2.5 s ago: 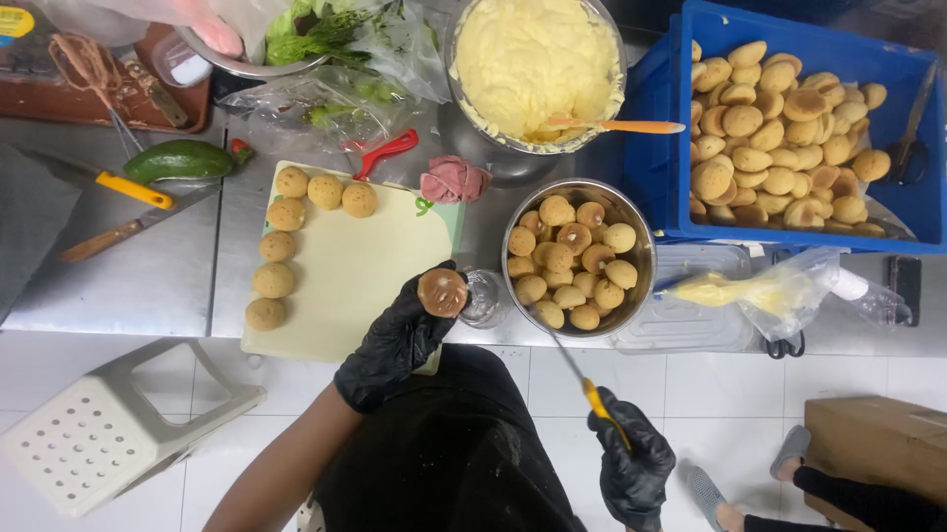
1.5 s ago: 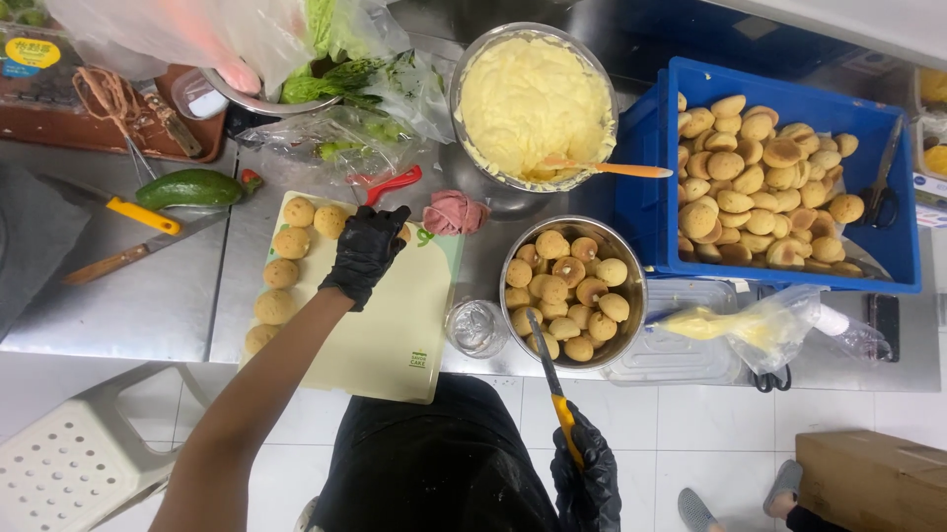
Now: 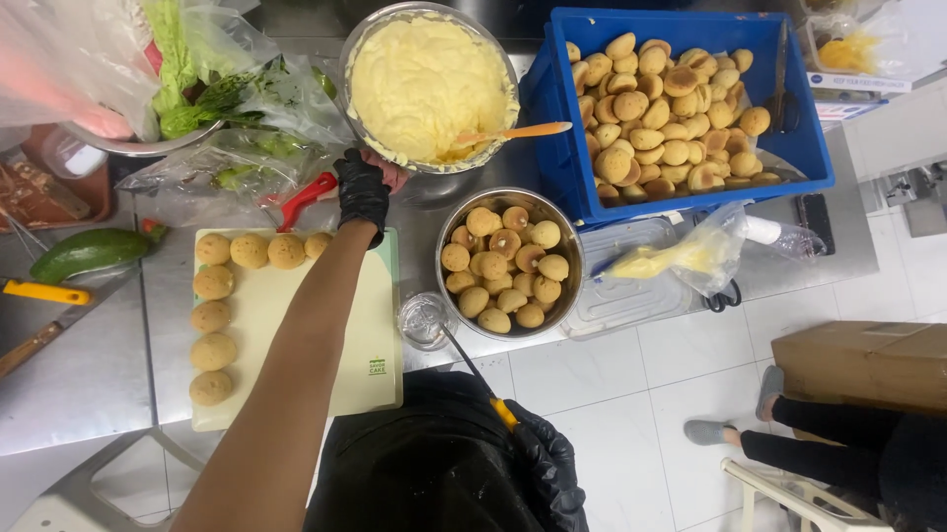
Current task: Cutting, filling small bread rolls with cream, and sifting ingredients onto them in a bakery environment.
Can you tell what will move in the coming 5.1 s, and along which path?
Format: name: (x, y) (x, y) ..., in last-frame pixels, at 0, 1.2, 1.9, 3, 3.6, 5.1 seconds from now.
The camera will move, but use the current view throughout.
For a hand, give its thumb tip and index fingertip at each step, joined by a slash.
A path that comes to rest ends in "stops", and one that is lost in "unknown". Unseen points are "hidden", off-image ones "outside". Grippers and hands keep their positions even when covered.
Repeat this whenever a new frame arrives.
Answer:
yellow-handled spreading knife: (494, 400) (486, 398) (483, 395) (477, 388) (477, 384) (447, 335)
small round bread roll: hidden hidden (506, 235) (424, 184) (433, 179) (401, 305)
pink cloth: (389, 173) (376, 188) stops
left hand: (382, 177)/(364, 156) (484, 224)/(484, 222) (505, 249)/(521, 217) (412, 182)/(420, 178) (431, 172)/(427, 170) (390, 310)/(404, 298)
right hand: (521, 428)/(516, 411) (514, 425)/(509, 404) (508, 422)/(500, 401) (502, 415)/(498, 395) (534, 404)/(498, 388) (457, 362)/(459, 333)

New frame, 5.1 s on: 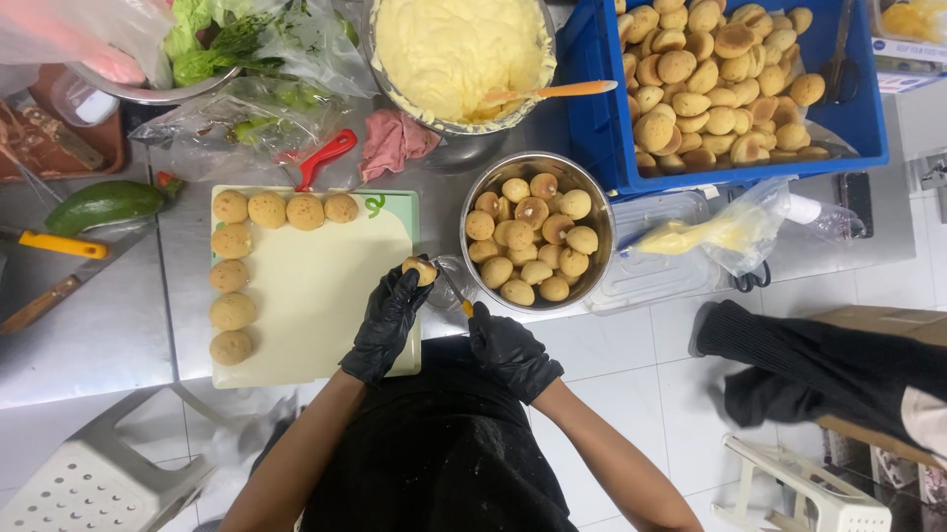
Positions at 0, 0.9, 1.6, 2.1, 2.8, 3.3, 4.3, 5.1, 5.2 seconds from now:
yellow-handled spreading knife: (465, 303) (468, 300) (462, 318) (455, 326) (515, 385) (525, 393) (546, 386) (545, 398) (541, 387)
small round bread roll: (419, 270) (408, 271) (427, 271) (431, 266) (415, 277) (450, 306) (444, 323) stops
left hand: (408, 275)/(422, 263) (392, 273)/(406, 265) (416, 275)/(425, 262) (420, 271)/(428, 258) (409, 294)/(413, 253) (428, 315)/(453, 284) (429, 339)/(459, 292) (451, 341)/(460, 287) (455, 343)/(466, 285)
right hand: (474, 331)/(477, 302) (482, 311)/(487, 313) (481, 321)/(470, 316) (482, 335)/(465, 329) (546, 428)/(530, 393) (541, 440)/(542, 412) (600, 418)/(578, 399) (610, 426)/(572, 401) (585, 409)/(565, 389)

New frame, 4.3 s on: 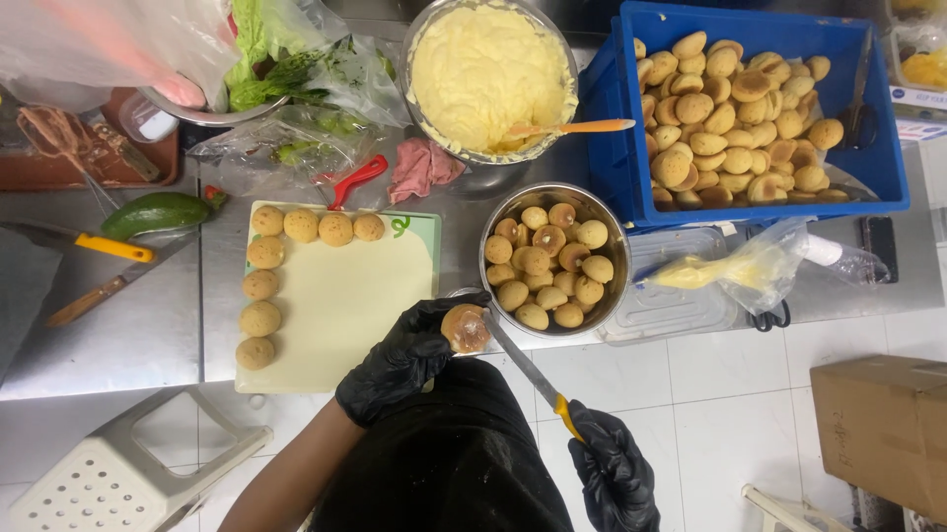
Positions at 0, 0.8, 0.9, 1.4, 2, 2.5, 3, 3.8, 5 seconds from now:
yellow-handled spreading knife: (559, 402) (557, 413) (554, 402) (562, 400) (546, 385) (596, 358) (572, 377) (533, 400) (496, 335)
small round bread roll: (466, 328) (468, 327) (472, 328) (453, 339) (433, 311) (392, 238) (399, 236) stops
left hand: (450, 344)/(479, 303) (470, 349)/(480, 298) (473, 351)/(486, 297) (464, 361)/(472, 304) (407, 323)/(444, 288) (397, 256)/(388, 215) (403, 258)/(411, 199) (463, 246)/(481, 217) (460, 298)/(460, 276)
right hand: (612, 436)/(591, 417) (622, 444)/(585, 417) (597, 426)/(578, 406) (603, 420)/(586, 400) (609, 440)/(584, 395) (609, 407)/(617, 375) (591, 423)/(596, 394) (558, 433)/(553, 405) (496, 372)/(502, 347)

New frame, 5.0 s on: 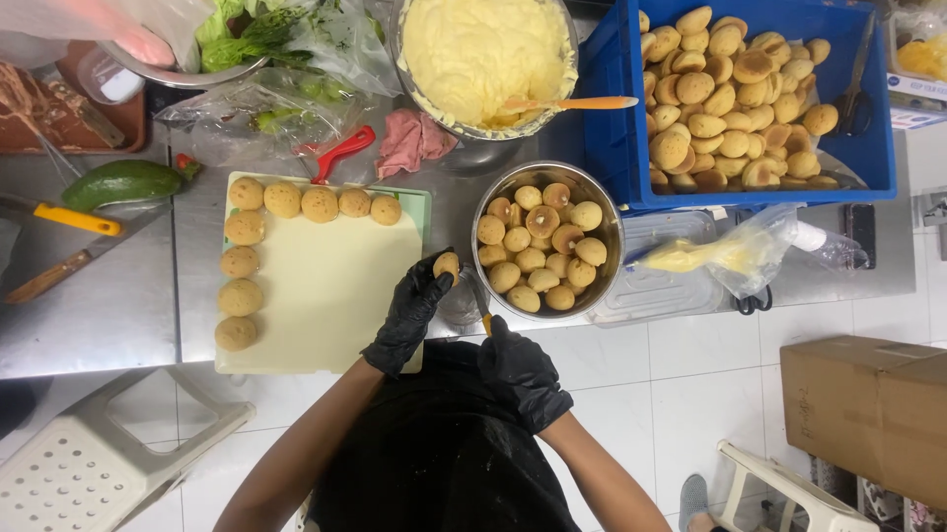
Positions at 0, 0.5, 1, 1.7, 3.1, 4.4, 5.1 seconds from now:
yellow-handled spreading knife: (485, 316) (473, 318) (481, 315) (480, 318) (523, 369) (541, 379) (535, 374)
small round bread roll: (445, 266) (447, 269) (444, 264) (439, 264) (432, 275) (446, 317) (437, 306)
left hand: (448, 277)/(450, 254) (444, 279)/(449, 253) (443, 277)/(446, 252) (433, 271)/(441, 250) (411, 282)/(429, 256) (437, 333)/(460, 290) (446, 319)/(449, 276)
right hand: (484, 354)/(491, 329) (494, 358)/(486, 314) (501, 336)/(494, 318) (495, 337)/(492, 320) (542, 415)/(540, 377) (604, 438)/(561, 400) (571, 397)/(544, 380)

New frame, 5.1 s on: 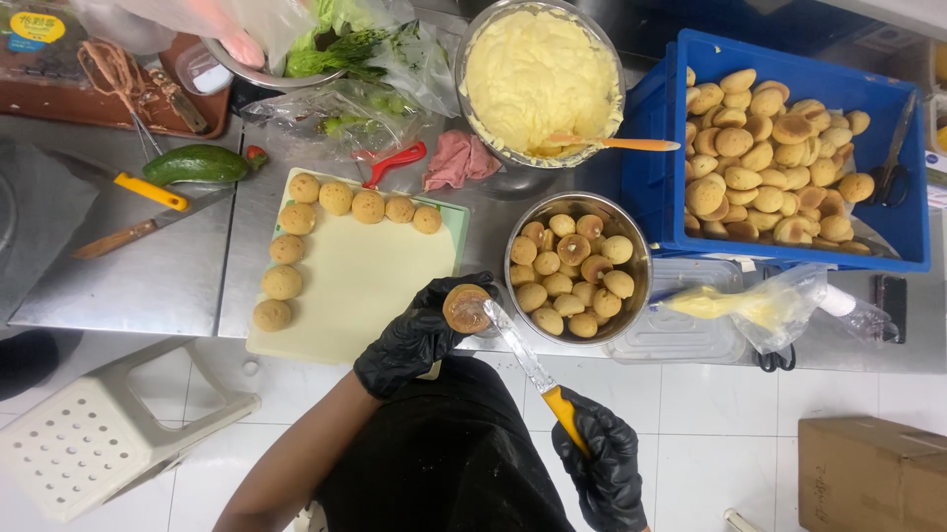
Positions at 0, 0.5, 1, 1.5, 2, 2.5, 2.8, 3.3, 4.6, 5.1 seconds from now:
yellow-handled spreading knife: (549, 392) (564, 383) (564, 388) (526, 376) (550, 380) (508, 347) (501, 335) (511, 335) stops
small round bread roll: (426, 219) (426, 219) (426, 219) (426, 219) (426, 219) (426, 219) (426, 219) (426, 219) (426, 219) (404, 207)
small round bread roll: (468, 309) (465, 299) (451, 286) (453, 252) (464, 228) (461, 227) (459, 228) (462, 229) hidden hidden
left hand: (475, 322)/(482, 283) (458, 304)/(478, 284) (425, 288)/(464, 262) (432, 262)/(458, 239) (460, 245)/(475, 199) (453, 244)/(471, 191) (450, 252)/(452, 204) (438, 290)/(438, 260) (430, 275)/(426, 248) (377, 219)/(389, 187)
right hand: (587, 413)/(561, 395) (593, 423)/(592, 396) (607, 416)/(582, 395) (552, 426)/(552, 402) (573, 423)/(568, 395) (518, 378)/(519, 348) (501, 353)/(506, 323) (466, 244)/(470, 213) (441, 231)/(443, 197) (421, 215)/(409, 194)

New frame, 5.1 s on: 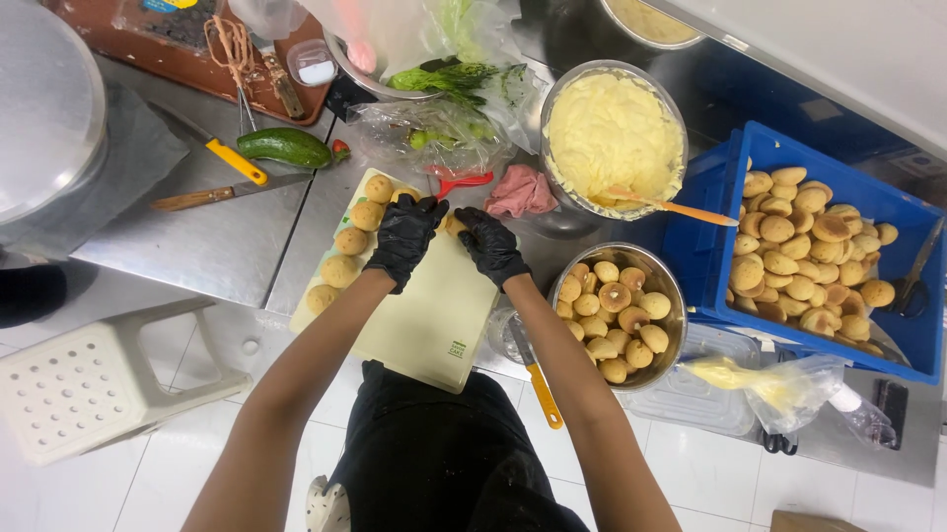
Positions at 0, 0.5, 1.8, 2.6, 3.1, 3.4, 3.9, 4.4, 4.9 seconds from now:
small round bread roll: (456, 223) (454, 226) (482, 233) (481, 239) stops
small round bread roll: hidden hidden hidden hidden hidden hidden (604, 300) (510, 312) (512, 314)
left hand: (426, 229)/(445, 203) (428, 233)/(445, 206) (457, 232)/(468, 218) (479, 241)/(488, 229) (541, 303)/(562, 269) (590, 293)/(598, 285) (593, 321)/(613, 286) (497, 315)/(513, 302) (500, 315)/(514, 305)
right hand: (463, 234)/(457, 213) (468, 234)/(456, 214) (485, 249)/(485, 220) (505, 259)/(507, 235) (545, 403)/(559, 382) (538, 424)/(554, 383) (532, 401)/(547, 372) (547, 393)/(539, 399) (557, 398)/(554, 384)

